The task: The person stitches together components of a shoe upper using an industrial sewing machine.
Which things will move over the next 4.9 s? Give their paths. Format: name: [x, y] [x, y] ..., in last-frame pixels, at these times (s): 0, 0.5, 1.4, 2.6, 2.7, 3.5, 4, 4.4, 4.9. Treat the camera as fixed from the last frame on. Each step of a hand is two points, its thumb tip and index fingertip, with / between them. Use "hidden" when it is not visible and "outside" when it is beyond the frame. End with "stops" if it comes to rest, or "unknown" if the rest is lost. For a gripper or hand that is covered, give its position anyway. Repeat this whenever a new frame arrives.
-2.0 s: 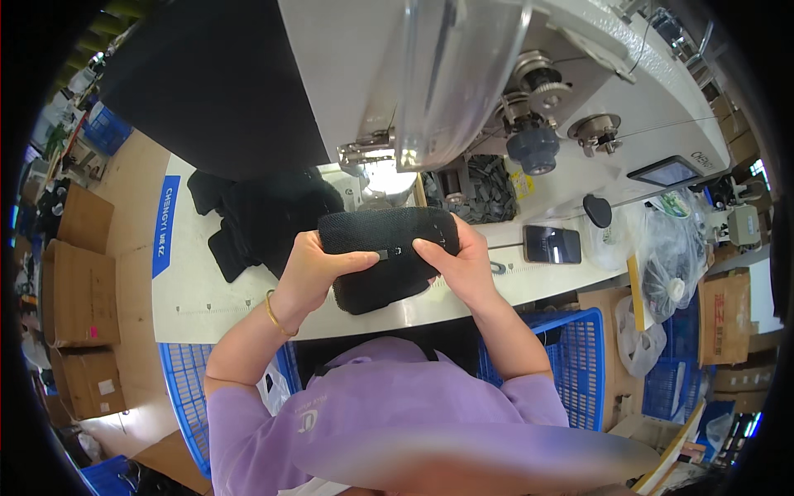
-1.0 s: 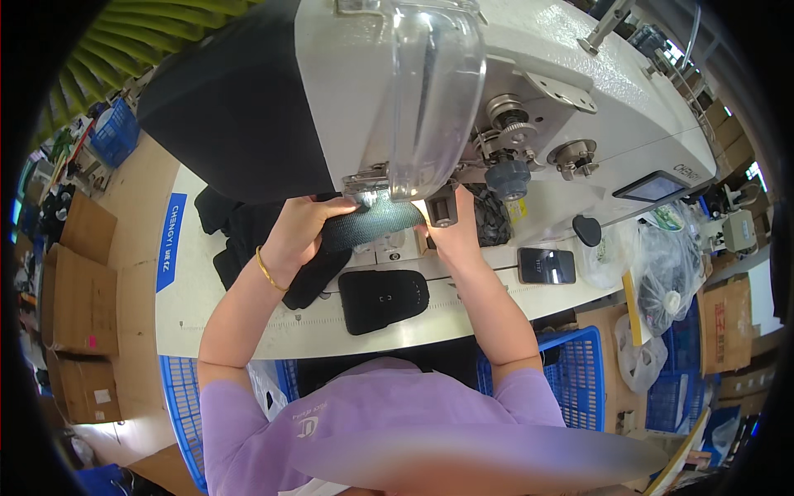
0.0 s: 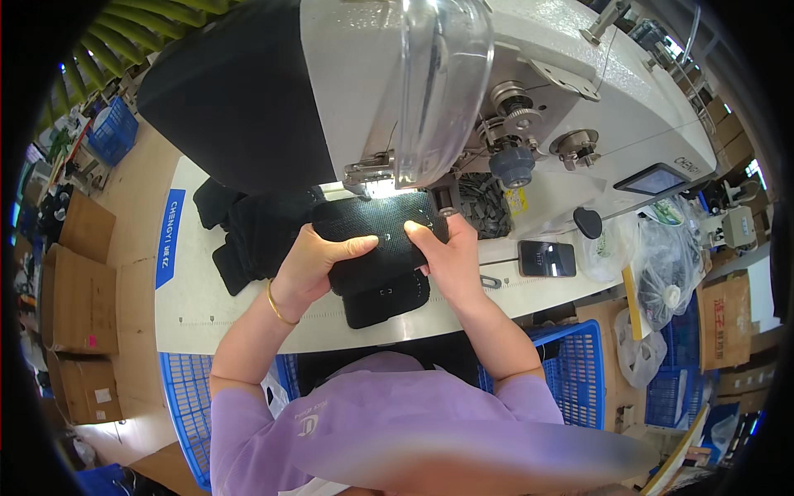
black knit shoe tongue: [378, 241] [375, 212] [371, 210] [302, 235] [302, 235] [302, 235] [302, 235] hidden hidden
black knit shoe tongue: [386, 301] [386, 301] [386, 301] [391, 298] [391, 297] [389, 282] [387, 265] [376, 219] [377, 209]
small gray label: hidden hidden hidden [386, 301] [385, 301] [382, 284] [379, 267] [371, 203] [372, 218]
left hand: [375, 239]/[376, 220] [360, 203]/[360, 191] [334, 194]/[338, 186] [381, 300]/[372, 272] [380, 298]/[373, 269] [369, 284]/[370, 270] [368, 267]/[368, 252] [358, 206]/[359, 195] [354, 196]/[357, 184]
right hand: [410, 226]/[410, 219] [414, 196]/[412, 187] [415, 187]/[410, 183] [394, 300]/[390, 297] [393, 302]/[391, 303] [415, 270]/[412, 258] [418, 252]/[414, 247] [418, 192]/[413, 188] [420, 179]/[415, 177]

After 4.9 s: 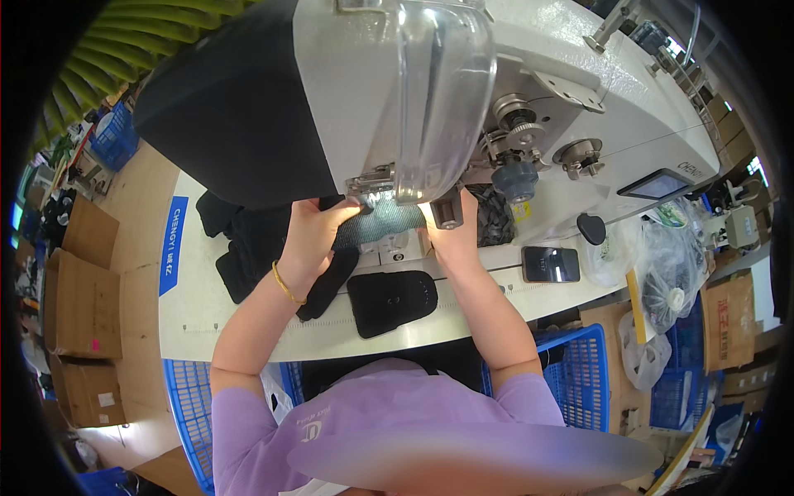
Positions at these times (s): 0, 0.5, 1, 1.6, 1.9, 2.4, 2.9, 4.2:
black knit shoe tongue: [380, 221] [377, 226] [384, 260] [376, 248] [377, 222] [379, 222] [367, 225] [293, 247]
small gray label: [375, 228] [377, 244] [378, 260] [379, 248] hidden hidden hidden hidden
left hand: [356, 206]/[360, 193] [336, 202]/[342, 199] [375, 263]/[377, 245] [372, 249]/[370, 233] [359, 210]/[359, 199] [361, 208]/[362, 201] [342, 196]/[351, 197] [394, 316]/[380, 281]
right hand: [423, 188]/[418, 186] [419, 191]/[418, 192] [418, 247]/[417, 241] [412, 241]/[411, 230] [412, 205]/[408, 194] [405, 198]/[411, 197] [408, 198]/[411, 199] [451, 217]/[458, 214]

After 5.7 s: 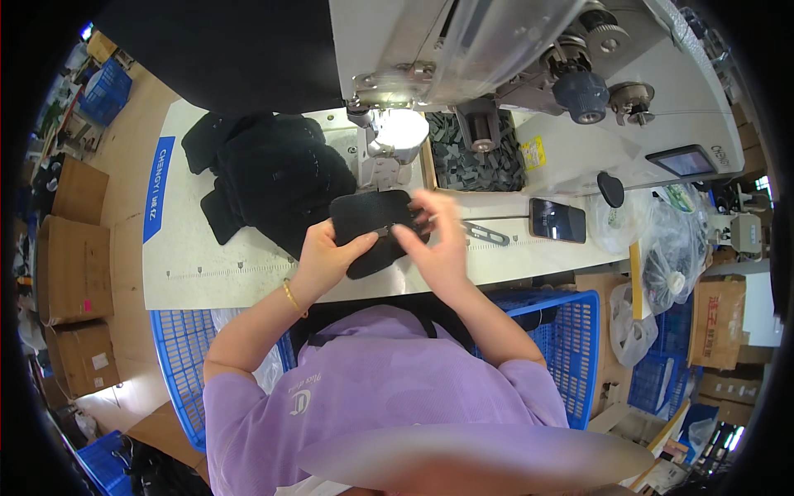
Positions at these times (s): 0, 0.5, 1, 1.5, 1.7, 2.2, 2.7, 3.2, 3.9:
black knit shoe tongue: [378, 231] [391, 220] [380, 152] [382, 152] [380, 152] [382, 150] [387, 193] [377, 163] [374, 154]
small gray label: [382, 232] [382, 220] [380, 134] hidden hidden hidden [384, 192] [376, 161] hidden
left hand: [374, 240]/[374, 227] [371, 223]/[374, 208] [365, 137]/[364, 127] [364, 130]/[365, 117] [359, 135]/[359, 115] [355, 131]/[359, 128] [381, 192]/[384, 172] [367, 162]/[365, 146] [357, 133]/[360, 121]
right hand: [403, 228]/[417, 198] [424, 216]/[420, 199] [431, 130]/[432, 130] [432, 120]/[430, 120] [431, 122]/[427, 122] [430, 121]/[429, 121] [424, 182]/[419, 173] [421, 157]/[418, 147] [419, 125]/[425, 123]

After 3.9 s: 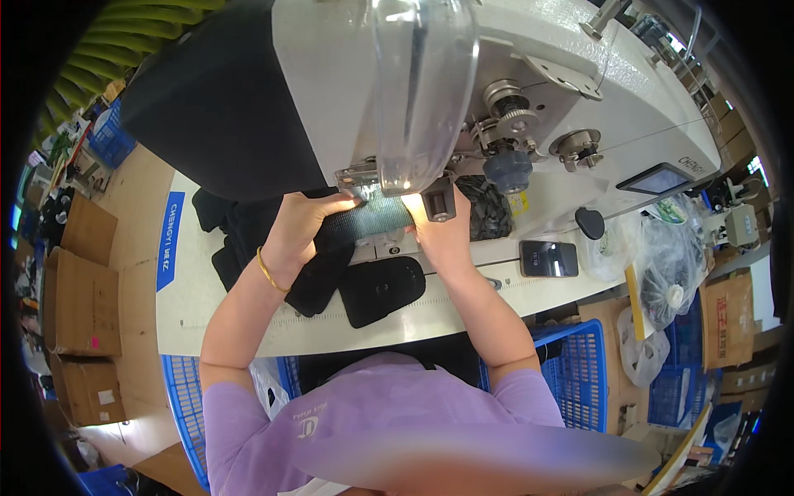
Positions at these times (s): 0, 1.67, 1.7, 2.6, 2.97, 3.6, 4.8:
black knit shoe tongue: [366, 218] [292, 236] [292, 236] [292, 236] [292, 236] hidden hidden
black knit shoe tongue: [382, 290] [391, 309] [389, 308] [384, 298] [384, 291] [362, 230] [395, 218]
small gray label: hidden [407, 287] [410, 287] [383, 299] [381, 290] [369, 216] hidden
left hand: [350, 199]/[352, 188] [390, 317]/[381, 278] [389, 318]/[381, 279] [377, 304]/[378, 295] [370, 293]/[371, 277] [356, 219]/[357, 207] [328, 195]/[337, 191]
right hand: [403, 190]/[410, 187] [414, 281]/[412, 281] [415, 284]/[412, 284] [392, 299]/[392, 292] [415, 275]/[410, 261] [405, 204]/[407, 198] [405, 185]/[410, 175]

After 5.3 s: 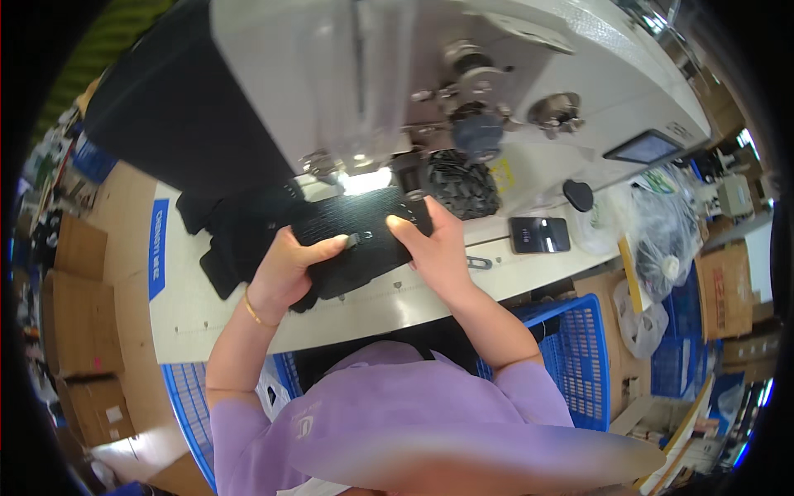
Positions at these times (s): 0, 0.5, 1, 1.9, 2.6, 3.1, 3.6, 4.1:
black knit shoe tongue: [361, 239] [355, 247] [349, 245] [346, 239] [348, 201] [341, 203] [342, 205] [260, 228]
pile of black shoe tongues: [252, 241] [252, 241] [252, 241] [252, 241] [252, 241] [252, 241] [252, 241] [246, 261]
left hand: [341, 236]/[344, 216] [351, 249]/[350, 227] [347, 245]/[344, 234] [343, 237]/[344, 222] [329, 191]/[333, 178] [324, 182]/[330, 177] [278, 170]/[293, 168] [264, 249]/[234, 218]
right hand: [393, 220]/[391, 211] [384, 228]/[384, 223] [369, 241]/[369, 229] [389, 223]/[385, 211] [382, 174]/[384, 177] [388, 192]/[383, 178] [401, 186]/[394, 167] [294, 274]/[281, 222]

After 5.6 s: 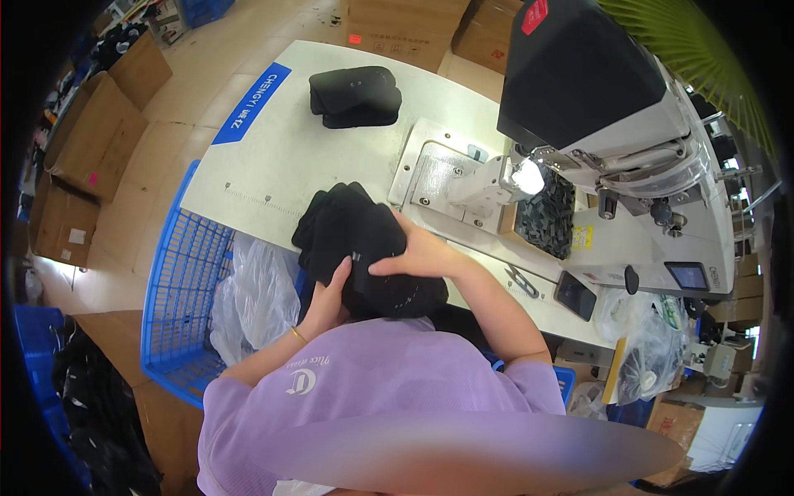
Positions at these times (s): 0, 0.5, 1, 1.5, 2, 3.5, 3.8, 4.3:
pile of black shoe tongues: [362, 252] [384, 251] [448, 238] [482, 237] [487, 243] [484, 241] [465, 244] [468, 254]
black knit shoe tongue: hidden hidden hidden hidden hidden [498, 262] [551, 287] [467, 227]
left hand: [345, 259]/[349, 252] [381, 276]/[382, 259] [400, 257]/[376, 155] [425, 255]/[395, 162] [424, 260]/[407, 172] [404, 258]/[423, 213] [403, 260]/[419, 215] [398, 270]/[424, 209]
right hand: [376, 272]/[377, 210] [402, 281]/[398, 222] [461, 260]/[450, 202] [462, 266]/[497, 204] [501, 258]/[509, 251] [482, 283]/[486, 268] [556, 288]/[566, 278] [487, 241]/[492, 234]

